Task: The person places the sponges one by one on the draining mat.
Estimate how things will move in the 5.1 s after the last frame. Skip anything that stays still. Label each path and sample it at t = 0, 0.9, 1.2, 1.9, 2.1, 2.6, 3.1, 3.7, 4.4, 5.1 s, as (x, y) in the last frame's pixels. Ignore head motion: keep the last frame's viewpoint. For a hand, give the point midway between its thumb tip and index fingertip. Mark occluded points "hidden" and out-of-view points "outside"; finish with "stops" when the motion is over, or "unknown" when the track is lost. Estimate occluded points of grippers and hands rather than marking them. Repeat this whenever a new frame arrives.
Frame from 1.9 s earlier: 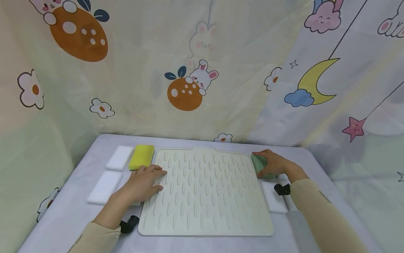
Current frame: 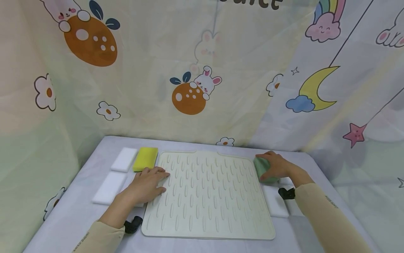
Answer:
green sponge: (264, 169) (263, 168) (260, 168) (254, 168) (252, 168) (247, 168) (245, 168) stops
right hand: (260, 168) (258, 167) (255, 167) (249, 167) (247, 167) (243, 167) (239, 167) (238, 168) stops

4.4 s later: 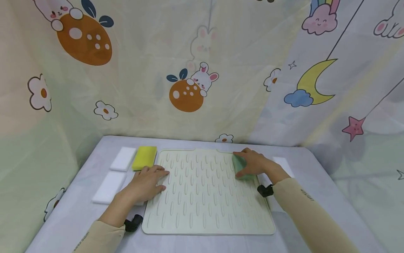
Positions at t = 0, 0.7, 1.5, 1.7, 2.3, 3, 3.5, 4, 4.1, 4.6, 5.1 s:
right hand: (236, 165) (235, 165) (236, 164) (236, 164) (237, 164) (243, 164) (255, 169) (263, 178) (264, 179) (267, 187) (269, 192)

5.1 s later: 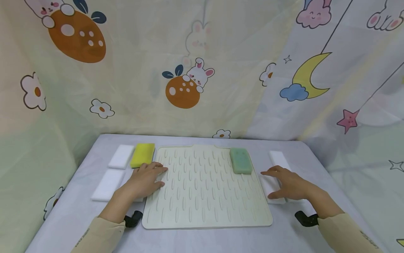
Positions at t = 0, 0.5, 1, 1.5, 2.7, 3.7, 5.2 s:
white sponge: (272, 188) (272, 188) (271, 188) (271, 188) (271, 187) (272, 187) (256, 188)
right hand: (266, 186) (266, 187) (266, 189) (266, 191) (265, 190) (266, 187) (251, 189)

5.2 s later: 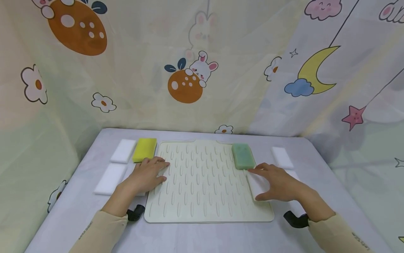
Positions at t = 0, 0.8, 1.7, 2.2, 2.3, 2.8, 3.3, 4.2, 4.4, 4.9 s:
right hand: (254, 186) (248, 188) (246, 189) (245, 189) (245, 189) (246, 189) (247, 189) (258, 181) (262, 179) (270, 178)

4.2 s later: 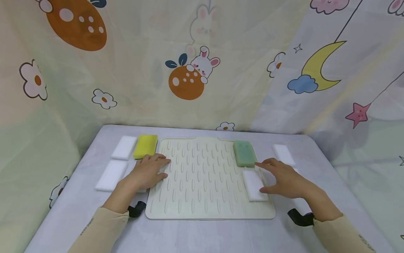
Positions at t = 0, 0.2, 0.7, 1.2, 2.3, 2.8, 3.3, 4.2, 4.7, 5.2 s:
right hand: (260, 179) (263, 177) (271, 176) (282, 179) (290, 183) stops

